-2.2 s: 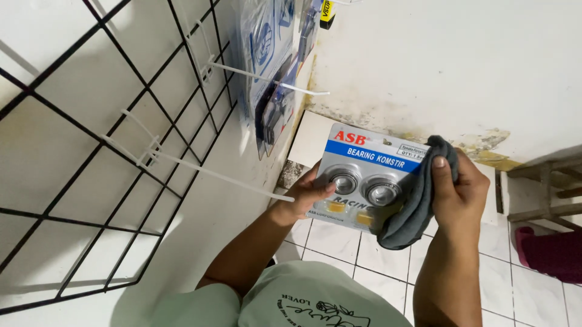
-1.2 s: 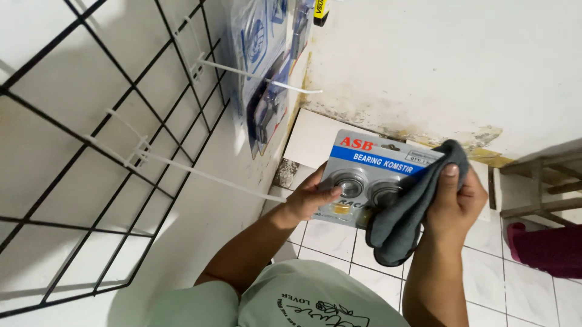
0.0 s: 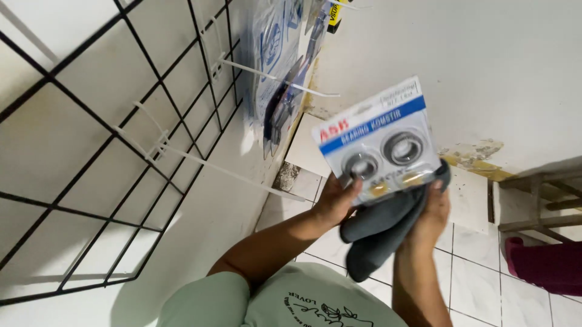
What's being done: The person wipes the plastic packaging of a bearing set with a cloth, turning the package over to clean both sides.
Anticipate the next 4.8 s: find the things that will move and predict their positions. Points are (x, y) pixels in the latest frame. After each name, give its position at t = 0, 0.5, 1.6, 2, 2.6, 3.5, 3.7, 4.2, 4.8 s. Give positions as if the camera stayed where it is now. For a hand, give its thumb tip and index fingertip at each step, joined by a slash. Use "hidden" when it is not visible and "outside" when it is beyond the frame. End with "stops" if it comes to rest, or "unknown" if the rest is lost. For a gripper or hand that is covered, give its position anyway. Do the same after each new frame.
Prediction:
bearing set blister package: (378, 145) (376, 178) (364, 157) (370, 175) (375, 181) (363, 146) (361, 142) (374, 169) (369, 171)
dark grey cloth: (389, 223) (428, 213) (397, 224) (413, 218) (421, 216) (395, 214) (387, 218) (422, 208) (405, 200)
left hand: (366, 184)/(367, 153) (336, 180)/(355, 172) (312, 160)/(326, 152) (321, 176)/(335, 165) (324, 181)/(340, 166) (310, 150)/(324, 139) (311, 147)/(325, 135) (299, 163)/(345, 156) (343, 183)/(345, 162)
right hand: (440, 175)/(428, 172) (451, 168)/(441, 156) (411, 186)/(411, 204) (438, 178)/(434, 184) (455, 177)/(441, 177) (415, 175)/(413, 183) (413, 179)/(409, 187) (443, 155)/(441, 170) (431, 150)/(422, 165)

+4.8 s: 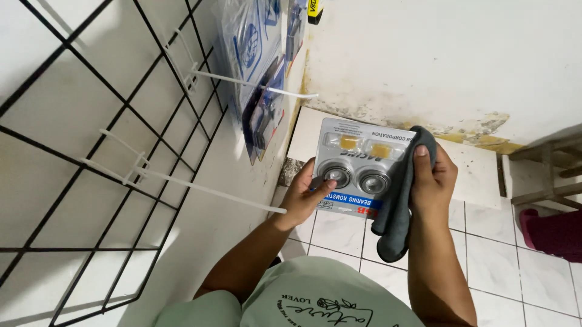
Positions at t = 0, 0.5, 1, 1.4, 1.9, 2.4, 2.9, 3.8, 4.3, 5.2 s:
bearing set blister package: (362, 169) (353, 157) (345, 158) (359, 178) (358, 178) (356, 177) (359, 179) (355, 138) (356, 140) (350, 131)
dark grey cloth: (400, 195) (390, 207) (377, 224) (404, 194) (402, 191) (400, 187) (401, 192) (378, 226) (377, 216) (373, 222)
left hand: (336, 183)/(337, 162) (327, 177)/(327, 158) (323, 177)/(320, 157) (332, 195)/(334, 172) (332, 192)/(334, 172) (330, 193)/(332, 171) (334, 193)/(336, 171) (331, 159)/(328, 137) (331, 163)/(331, 141) (323, 156)/(320, 131)
right hand: (423, 142)/(415, 158) (395, 162)/(395, 177) (383, 184)/(383, 193) (417, 149)/(416, 161) (408, 148)/(412, 157) (427, 149)/(414, 131) (429, 143)/(414, 157) (390, 186)/(386, 193) (400, 177)/(391, 189) (386, 184)/(382, 185)

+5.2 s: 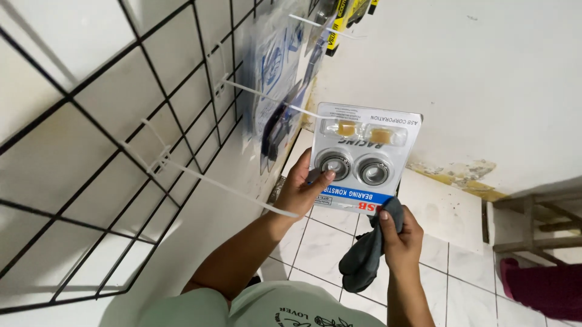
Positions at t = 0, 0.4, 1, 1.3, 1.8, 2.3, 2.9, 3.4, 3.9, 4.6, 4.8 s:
bearing set blister package: (361, 159) (368, 167) (367, 181) (356, 162) (360, 158) (360, 144) (380, 164) (370, 163) (362, 161) (354, 156) (360, 155)
dark grey cloth: (367, 250) (376, 237) (400, 213) (378, 233) (362, 250) (329, 242) (322, 251) (356, 239) (347, 242) (344, 248) (326, 253)
left hand: (332, 178)/(332, 154) (338, 182)/(340, 159) (337, 192)/(341, 170) (330, 180)/(331, 157) (334, 178)/(331, 152) (341, 173)/(334, 148) (355, 190)/(354, 169) (346, 189)/(344, 164) (348, 185)/(342, 165) (341, 179)/(334, 160) (346, 182)/(339, 161)
right hand: (384, 214)/(380, 214) (397, 203)/(390, 218) (425, 168)/(418, 184) (385, 192)/(384, 206) (394, 221)/(382, 218) (379, 225)/(363, 202) (362, 215)/(357, 201) (406, 218)/(396, 204) (393, 206)/(384, 211) (393, 208)/(382, 209) (359, 209)/(355, 217)

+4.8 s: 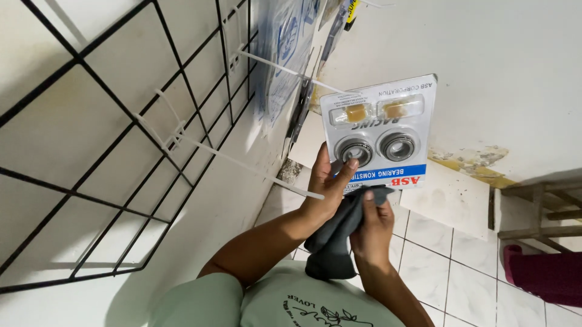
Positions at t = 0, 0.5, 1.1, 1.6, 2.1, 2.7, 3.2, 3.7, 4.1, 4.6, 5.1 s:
bearing set blister package: (377, 135) (387, 144) (382, 142) (380, 136) (378, 142) (389, 139) (378, 141) (398, 165) (357, 187) (364, 168) (396, 187)
dark grey cloth: (336, 234) (337, 231) (350, 225) (329, 236) (347, 226) (327, 238) (370, 218) (388, 226) (417, 186) (396, 185) (385, 205)
left hand: (361, 163)/(354, 141) (367, 168)/(361, 148) (363, 164)/(357, 145) (366, 161)/(357, 142) (363, 165)/(355, 147) (372, 168)/(362, 148) (372, 167)/(366, 141) (368, 167)/(368, 130) (317, 147)/(343, 160) (332, 161)/(342, 146) (349, 170)/(372, 161)
right hand: (371, 191)/(367, 200) (351, 195)/(358, 201) (383, 191)/(386, 201) (362, 190)/(359, 202) (392, 191)/(388, 202) (359, 197)/(358, 206) (380, 197)/(382, 201) (396, 205)/(410, 192) (397, 210)/(400, 220) (378, 229)/(365, 223) (352, 211)/(371, 192)

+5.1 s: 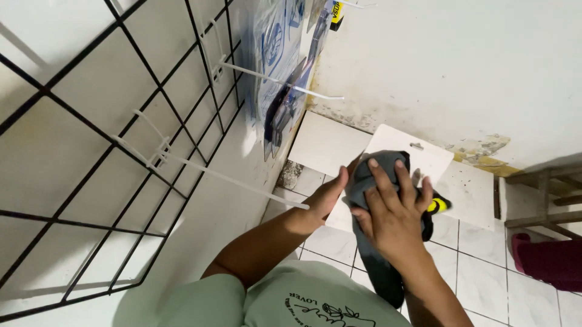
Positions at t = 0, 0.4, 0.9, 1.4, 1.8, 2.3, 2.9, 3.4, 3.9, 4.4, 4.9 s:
bearing set blister package: (391, 182) (388, 173) (381, 159) (369, 153) (352, 145) (353, 142) (348, 149) (353, 157) (372, 162) (363, 165) (364, 168)
dark grey cloth: (382, 200) (363, 189) (351, 197) (342, 200) (347, 210) (365, 202) (361, 215) (334, 217) (342, 202) (355, 204) (366, 207)
left hand: (343, 168)/(366, 157) (328, 156)/(357, 151) (315, 135)/(351, 132) (308, 138)/(339, 133) (313, 149)/(327, 128) (310, 142)/(338, 128) (302, 151)/(330, 136) (310, 166)/(323, 154) (321, 171)/(357, 172) (320, 167)/(335, 143) (324, 177)/(330, 151)
right hand: (349, 208)/(367, 188) (338, 206)/(348, 194) (337, 214)/(340, 206) (329, 219)/(329, 215) (348, 220)/(342, 215) (370, 211)/(366, 210) (375, 219)/(371, 218) (317, 240)/(325, 213) (320, 222)/(331, 211) (346, 198)/(354, 195) (379, 183)/(385, 169)

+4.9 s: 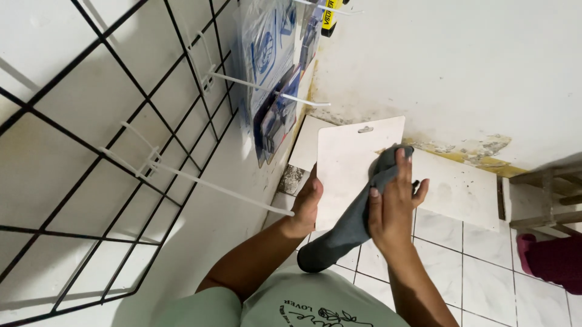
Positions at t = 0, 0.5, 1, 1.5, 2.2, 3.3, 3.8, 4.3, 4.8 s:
bearing set blister package: (356, 174) (361, 178) (365, 183) (380, 179) (383, 181) (365, 182) (359, 183) (356, 188) (361, 197)
dark grey cloth: (359, 213) (360, 213) (352, 215) (345, 209) (353, 201) (363, 205) (364, 213) (364, 218) (384, 222)
left hand: (316, 185)/(322, 159) (320, 187)/(328, 159) (317, 192)/(339, 158) (322, 186)/(347, 168) (324, 191)/(349, 162) (312, 187)/(325, 170) (311, 187)/(326, 167) (306, 193)/(326, 173) (312, 195)/(326, 179)
right hand: (371, 189)/(376, 175) (369, 192)/(374, 171) (350, 203)/(355, 197) (331, 206)/(339, 199) (338, 194)/(347, 186) (361, 192)/(371, 193) (366, 201)/(370, 193) (384, 206)/(383, 188) (420, 190)/(412, 175)

